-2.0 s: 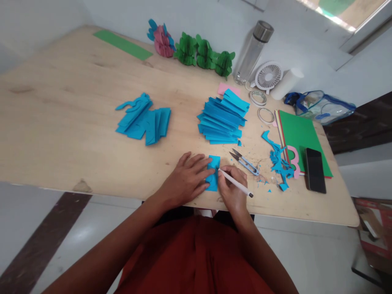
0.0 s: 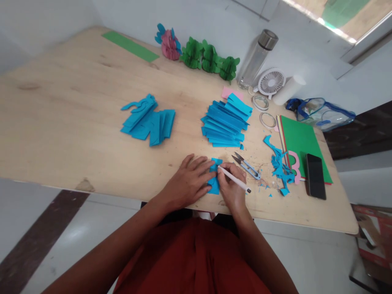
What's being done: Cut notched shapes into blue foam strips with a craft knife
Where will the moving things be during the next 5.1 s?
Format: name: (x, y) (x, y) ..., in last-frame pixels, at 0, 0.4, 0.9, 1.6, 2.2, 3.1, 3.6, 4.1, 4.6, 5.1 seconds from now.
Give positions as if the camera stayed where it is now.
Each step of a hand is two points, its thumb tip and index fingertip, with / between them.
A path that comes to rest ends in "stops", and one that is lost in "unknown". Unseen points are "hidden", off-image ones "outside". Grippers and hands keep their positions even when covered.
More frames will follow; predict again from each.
white pen: (234, 179) (234, 179) (234, 178) (230, 171) (242, 176) (235, 165) (231, 164) (244, 186) (226, 198) (225, 195)
right hand: (221, 169)/(219, 170) (220, 168)/(218, 171) (220, 167)/(218, 169) (217, 162)/(215, 164) (224, 167)/(223, 166) (218, 161)/(218, 162) (216, 161)/(216, 162) (226, 176)/(223, 170) (220, 186)/(214, 175) (220, 187)/(215, 176)

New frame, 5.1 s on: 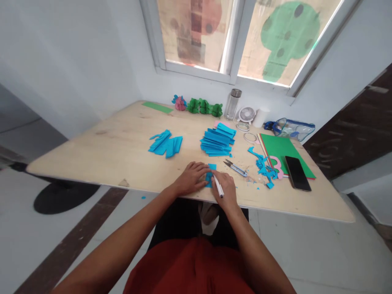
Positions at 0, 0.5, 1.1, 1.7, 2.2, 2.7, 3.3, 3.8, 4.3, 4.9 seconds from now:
white pen: (218, 186) (214, 188) (214, 190) (215, 193) (215, 194) (216, 193) (225, 168) (221, 168) (220, 169) (220, 172)
right hand: (213, 179)/(209, 172) (213, 182)/(209, 174) (212, 182)/(209, 175) (211, 179)/(208, 174) (210, 180)/(208, 173) (211, 179)/(207, 172) (211, 166)/(210, 165) stops

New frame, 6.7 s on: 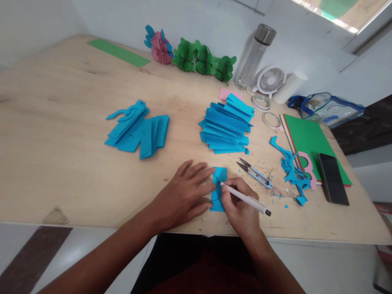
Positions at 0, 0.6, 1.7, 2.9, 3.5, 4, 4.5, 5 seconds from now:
white pen: (246, 198) (242, 202) (248, 191) stops
right hand: (225, 187)/(224, 190) (227, 186)/(220, 182) (223, 187)/(222, 187) (224, 185)/(223, 188) (226, 185)/(225, 187) (223, 185)/(221, 188) (223, 185)/(221, 188) (226, 184)/(224, 188)

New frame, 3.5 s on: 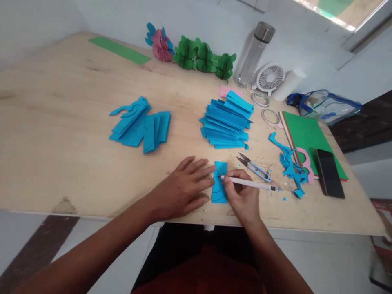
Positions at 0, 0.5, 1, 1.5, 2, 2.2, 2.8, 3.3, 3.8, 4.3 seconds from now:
white pen: (248, 183) (244, 182) (244, 183) (247, 182) (248, 182) (247, 182) (247, 182) (245, 182) (250, 197) (242, 207)
right hand: (226, 178)/(225, 180) (223, 177)/(222, 181) (224, 177)/(221, 181) (226, 177)/(225, 181) (227, 177)/(226, 179) (226, 176)/(226, 178) (225, 177)/(225, 180) (223, 178)/(221, 180) (229, 186)/(224, 180) (228, 190)/(221, 184)

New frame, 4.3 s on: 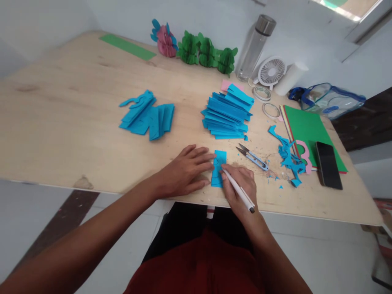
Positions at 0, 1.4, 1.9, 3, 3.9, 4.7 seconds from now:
white pen: (238, 189) (241, 180) (241, 181) (241, 182) (244, 186) (245, 188)
right hand: (225, 175)/(219, 169) (220, 173)/(218, 174) (220, 173)/(218, 174) (221, 173)/(219, 175) (224, 175)/(223, 176) (225, 176)/(224, 179)

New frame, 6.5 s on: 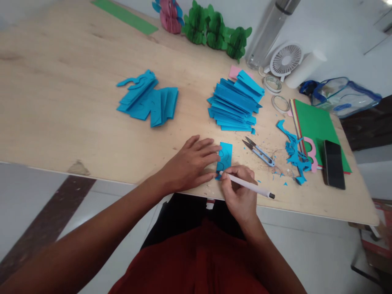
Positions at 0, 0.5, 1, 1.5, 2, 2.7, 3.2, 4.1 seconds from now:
white pen: (247, 185) (253, 183) (248, 182) (248, 183) (250, 183) (254, 184) (253, 184) (243, 195)
right hand: (226, 174)/(223, 178) (229, 172)/(227, 176) (226, 173)/(223, 176) (226, 173)/(224, 176) (228, 173)/(226, 176) (232, 172)/(230, 175) (232, 171)/(230, 174) (234, 173)/(228, 162)

